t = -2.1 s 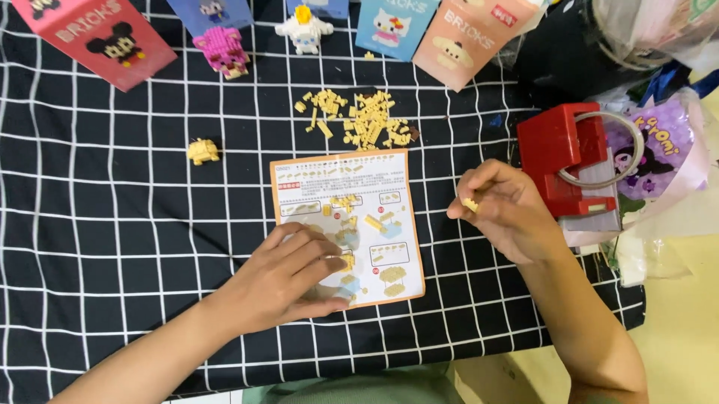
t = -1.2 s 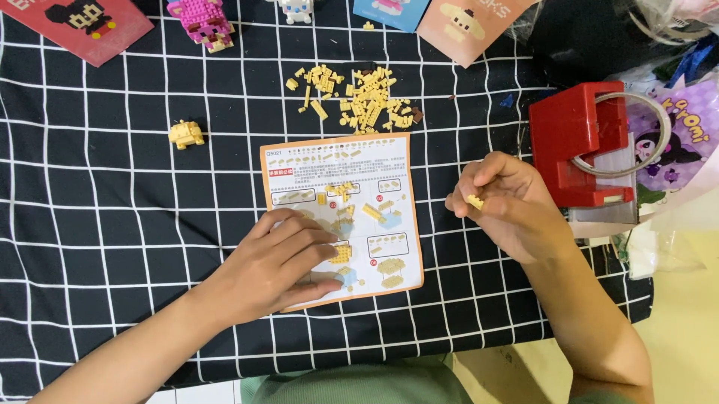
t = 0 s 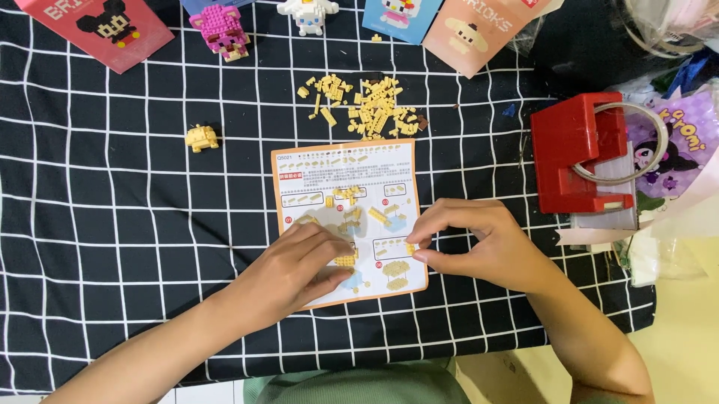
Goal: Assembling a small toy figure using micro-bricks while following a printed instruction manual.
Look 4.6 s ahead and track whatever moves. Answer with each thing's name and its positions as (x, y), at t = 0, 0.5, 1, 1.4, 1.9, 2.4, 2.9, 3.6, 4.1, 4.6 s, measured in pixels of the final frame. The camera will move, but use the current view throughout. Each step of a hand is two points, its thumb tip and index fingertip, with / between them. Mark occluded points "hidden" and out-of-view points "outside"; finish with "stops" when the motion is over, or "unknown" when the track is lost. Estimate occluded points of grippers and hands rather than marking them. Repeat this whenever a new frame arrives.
right hand: (417, 255)/(406, 242) (418, 255)/(407, 242) (417, 256)/(406, 243) (416, 256)/(405, 244) (416, 255)/(405, 243) (411, 257)/(400, 250) (405, 238)/(391, 237) (361, 206)/(355, 206) (360, 214)/(362, 218) (385, 236)/(376, 240)

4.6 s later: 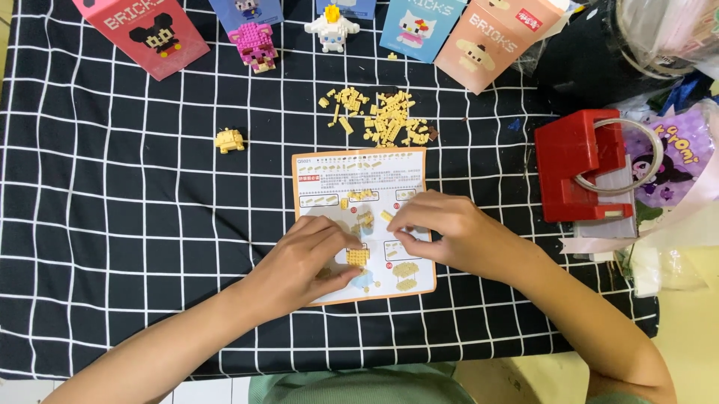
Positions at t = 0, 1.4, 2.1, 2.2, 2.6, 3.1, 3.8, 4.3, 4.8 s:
right hand: (397, 234)/(389, 237) (380, 258)/(379, 255) (372, 258)/(372, 256) (371, 257)/(371, 257) (372, 257)/(371, 257) (388, 244)/(384, 250) (387, 249)/(386, 252) (374, 257)/(376, 262) (373, 256)/(374, 261)

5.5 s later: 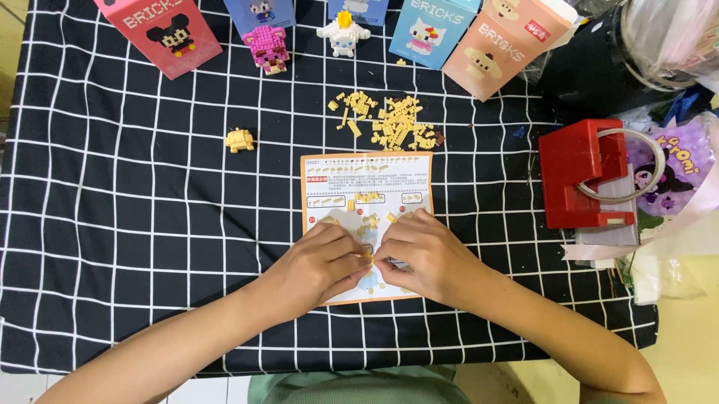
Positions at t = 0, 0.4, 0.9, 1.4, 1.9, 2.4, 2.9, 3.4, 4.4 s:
right hand: (379, 256)/(382, 265) (378, 258)/(381, 266) (377, 253)/(388, 267) (415, 234)/(406, 233) (421, 245)/(410, 246) (420, 255)/(405, 247) (419, 256)/(405, 250) (420, 244)/(410, 237) (393, 209)/(385, 205)

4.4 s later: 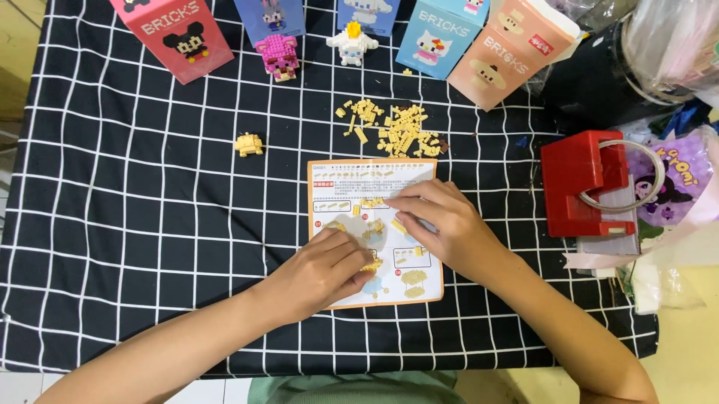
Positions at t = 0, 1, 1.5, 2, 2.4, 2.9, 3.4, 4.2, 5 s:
left hand: (373, 270)/(372, 263) (375, 270)/(373, 263) (374, 276)/(374, 261) (372, 276)/(376, 259) (372, 276)/(376, 259) (373, 275)/(375, 260) (371, 275)/(377, 258) (372, 275)/(375, 261) (366, 272)/(373, 248)
right hand: (399, 214)/(392, 210) (377, 224)/(375, 227) (390, 293)/(389, 290) (387, 289)/(384, 276) (385, 284)/(387, 286) (384, 295)/(384, 289) (382, 282)/(380, 274) (379, 274)/(379, 268) (375, 268)/(389, 274)

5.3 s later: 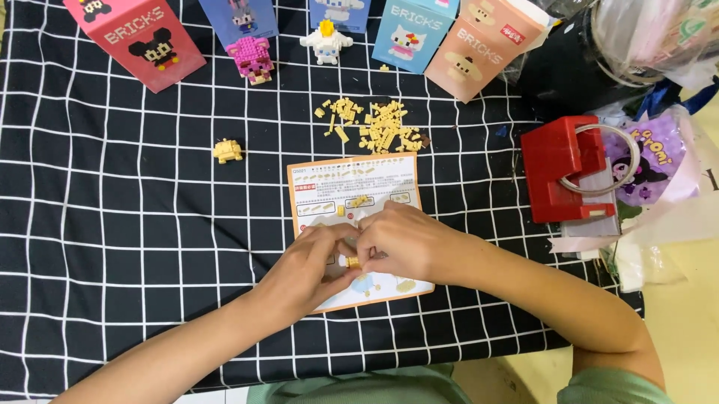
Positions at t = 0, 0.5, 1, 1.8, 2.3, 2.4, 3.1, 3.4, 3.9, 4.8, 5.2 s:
right hand: (369, 268)/(373, 273) (369, 273)/(369, 272) (370, 273)/(372, 271) (370, 269)/(368, 269) (371, 272)/(364, 273) (371, 271)/(364, 270) (372, 273)/(362, 271) (371, 273)/(363, 272) (374, 274)/(365, 272) (366, 264)/(366, 270) (373, 256)/(372, 258)

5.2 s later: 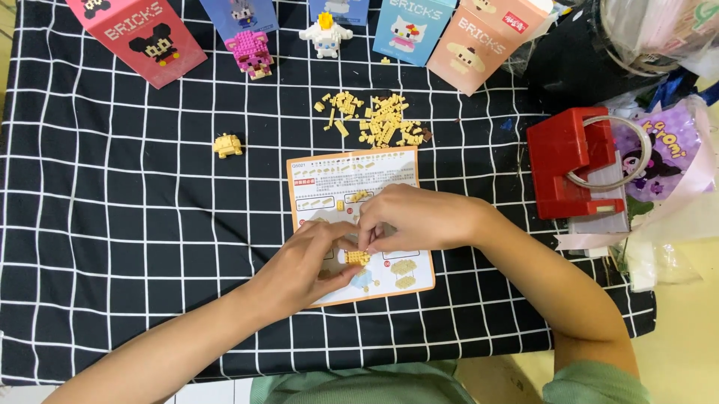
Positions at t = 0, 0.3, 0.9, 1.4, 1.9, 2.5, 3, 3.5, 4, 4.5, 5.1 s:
left hand: (357, 267)/(358, 236) (356, 268)/(357, 261) (360, 265)/(361, 263) (357, 267)/(360, 264) (355, 265)/(354, 260) (356, 274)/(358, 260) (357, 273)/(361, 258) (358, 274)/(360, 260) (358, 274)/(361, 254) (356, 273)/(358, 257) (357, 272)/(358, 261)
right hand: (370, 250)/(369, 253) (368, 256)/(366, 256) (369, 258)/(364, 256) (369, 259)/(366, 258) (377, 274)/(381, 272) (365, 275)/(365, 268) (379, 283)/(384, 283) (383, 269)/(383, 262) (381, 268)/(378, 256) (369, 274)/(366, 266) (365, 269)/(367, 262)

